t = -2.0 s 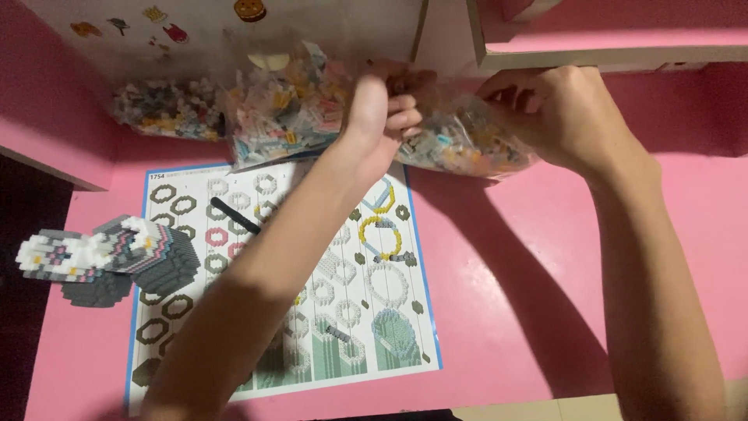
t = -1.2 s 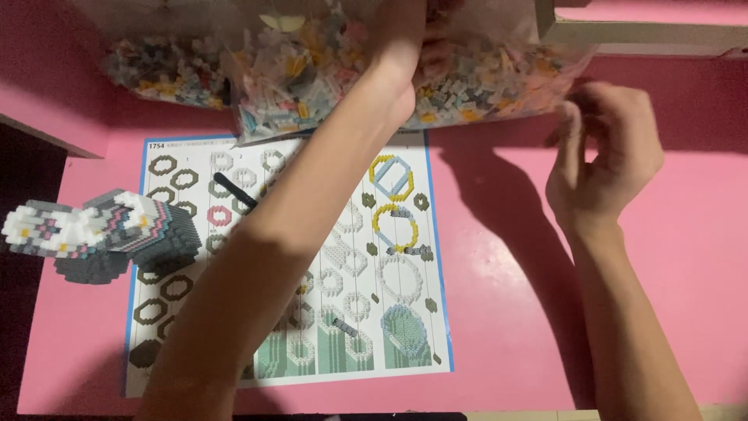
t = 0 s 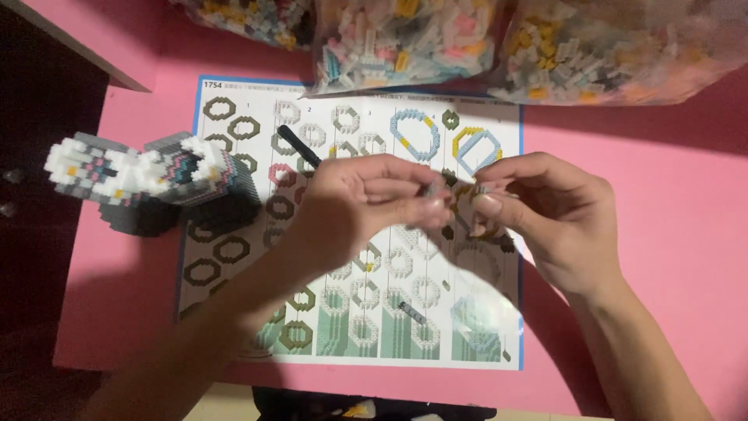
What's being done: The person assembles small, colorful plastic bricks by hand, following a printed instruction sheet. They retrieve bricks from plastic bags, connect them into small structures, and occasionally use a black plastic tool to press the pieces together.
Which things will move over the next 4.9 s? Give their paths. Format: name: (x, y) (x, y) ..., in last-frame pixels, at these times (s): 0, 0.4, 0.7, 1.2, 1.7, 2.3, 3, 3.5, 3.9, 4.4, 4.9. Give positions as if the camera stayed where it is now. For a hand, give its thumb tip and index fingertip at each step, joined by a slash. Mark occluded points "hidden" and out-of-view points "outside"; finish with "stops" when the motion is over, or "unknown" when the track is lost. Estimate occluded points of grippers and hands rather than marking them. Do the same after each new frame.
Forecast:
small gray brick piece: (431, 191) (407, 281) (376, 282) (394, 276) (383, 265) (387, 273) (387, 269) (389, 270) (390, 268) (397, 269) (400, 275)
tiny gray brick: (480, 189) (476, 212) (440, 268) (447, 274) (448, 278) (441, 282) (432, 280) (437, 280) (410, 273) (402, 258) (404, 265)
left hand: (438, 213)/(444, 192) (411, 300)/(411, 289) (387, 292)/(386, 287) (398, 280)/(399, 268) (390, 263)/(391, 263) (402, 278)/(389, 268) (392, 270)/(403, 263) (395, 268)/(412, 261) (394, 287)/(401, 265) (405, 288)/(408, 267) (409, 292)/(414, 277)
right hand: (483, 207)/(483, 182) (479, 224)/(478, 213) (438, 283)/(442, 257) (447, 283)/(447, 261) (452, 280)/(448, 264) (444, 290)/(437, 272) (440, 287)/(432, 271) (440, 287)/(435, 270) (421, 275)/(412, 264) (417, 259)/(410, 255) (418, 264)/(411, 266)

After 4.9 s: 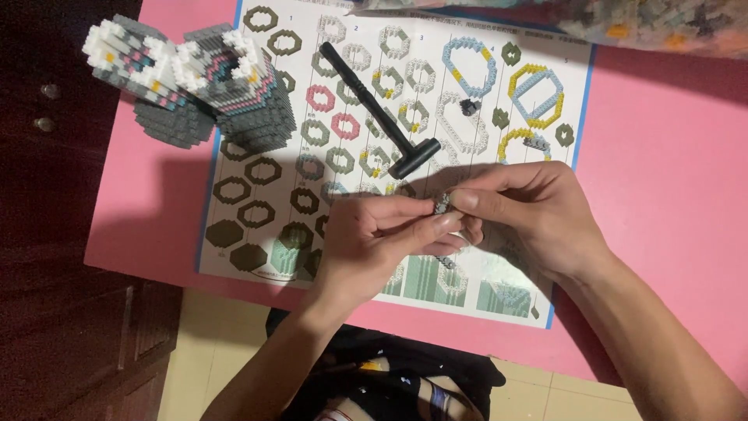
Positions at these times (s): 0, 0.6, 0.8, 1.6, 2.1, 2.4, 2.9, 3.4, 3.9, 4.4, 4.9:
small gray brick piece: (441, 208) (441, 208) (441, 209) (445, 210) (444, 212) (445, 214) (446, 220) (457, 218) (461, 227) (460, 216) (471, 227)
left hand: (451, 225)/(453, 215) (450, 226)/(453, 214) (449, 226)/(448, 210) (448, 228)/(441, 204) (445, 229)/(443, 211) (444, 238)/(437, 213) (445, 239)/(437, 216) (454, 235)/(425, 173) (456, 240)/(423, 177) (453, 231)/(425, 167) (470, 237)/(470, 218)
right hand: (461, 199)/(453, 201) (462, 201)/(453, 198) (462, 202)/(452, 199) (461, 207)/(449, 204) (459, 210)/(449, 210) (455, 213)/(448, 214) (456, 220)/(452, 221) (462, 228)/(457, 215) (464, 243)/(455, 223) (460, 233)/(453, 216) (703, 73)/(681, 95)

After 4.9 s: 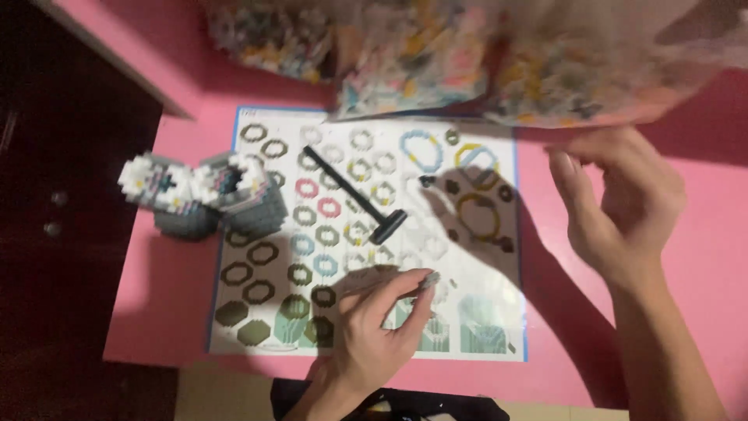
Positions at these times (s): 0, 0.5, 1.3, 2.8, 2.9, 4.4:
clear plastic bag of yellow, gray and white bricks: (573, 76) (557, 80) (555, 90) (576, 109) stops
small gray brick piece: (430, 280) (437, 285) (428, 280) (376, 279) (374, 284) (388, 306)
small yellow brick: hidden hidden hidden (514, 219) (475, 245) hidden
left hand: (430, 288)/(428, 272) (440, 298)/(434, 286) (434, 293)/(427, 281) (390, 290)/(397, 289) (390, 296)/(396, 293) (408, 290)/(424, 297)
right hand: (565, 152)/(558, 165) (669, 88)/(703, 128) (662, 72)/(671, 58) (524, 221)/(543, 181) (475, 265)/(508, 215) (663, 56)/(688, 61)

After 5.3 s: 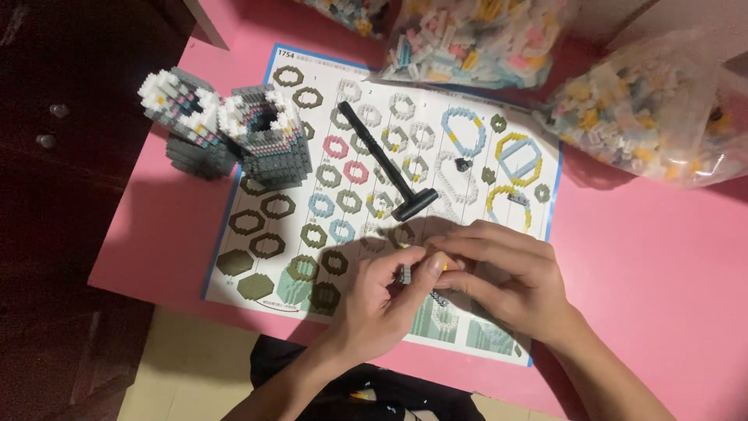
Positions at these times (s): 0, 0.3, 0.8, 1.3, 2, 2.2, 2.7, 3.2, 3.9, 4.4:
small gray brick piece: (404, 275) (408, 277) (409, 247) (410, 243) (409, 243) (409, 244) (409, 244) (414, 246) (413, 237) (405, 232)
small yellow brick: (444, 265) (456, 259) (470, 236) (454, 241) (449, 249) (448, 250) (451, 246) (441, 248) (447, 238) (452, 232)
left hand: (437, 265)/(458, 267) (445, 288)/(453, 269) (408, 256)/(425, 257) (420, 259)/(424, 240) (414, 257)/(421, 245) (414, 259)/(420, 246) (417, 257)/(425, 243) (418, 262)/(423, 242) (416, 252)/(427, 250) (400, 240)/(419, 241)
right hand: (441, 283)/(437, 250) (455, 270)/(450, 249) (466, 249)/(460, 230) (460, 250)/(455, 231) (456, 254)/(452, 238) (455, 253)/(449, 241) (461, 244)/(452, 238) (451, 248)/(445, 242) (458, 236)/(450, 230) (464, 231)/(455, 227)

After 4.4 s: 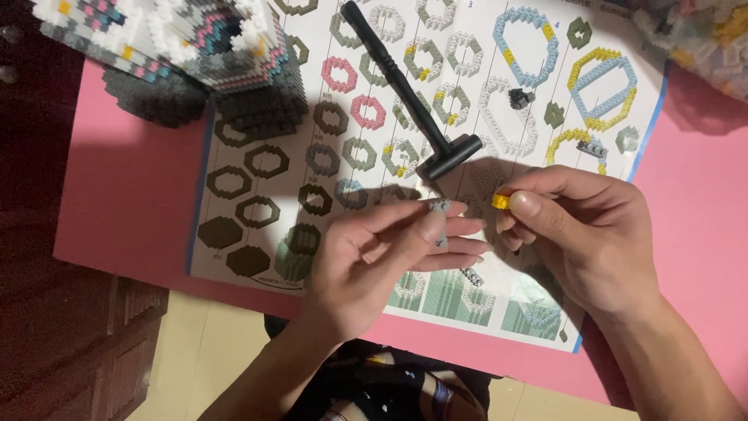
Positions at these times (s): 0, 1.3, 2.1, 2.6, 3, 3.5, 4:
small gray brick piece: (439, 210) (443, 212) (441, 213) (453, 212) (460, 223) stops
small yellow brick: (500, 202) (493, 221) (490, 233) (495, 220) (477, 218) (471, 220) (471, 225)
left hand: (432, 225)/(457, 222) (456, 248)/(424, 183) (450, 240)/(424, 186) (452, 238)/(460, 209) (458, 246)/(462, 224) (466, 245)/(481, 223) (470, 245)/(486, 231)
right hand: (517, 202)/(505, 196) (507, 220)/(500, 215) (505, 234)/(498, 226) (509, 219)/(501, 212) (493, 219)/(489, 208) (490, 222)/(481, 213) (492, 223)/(484, 215)

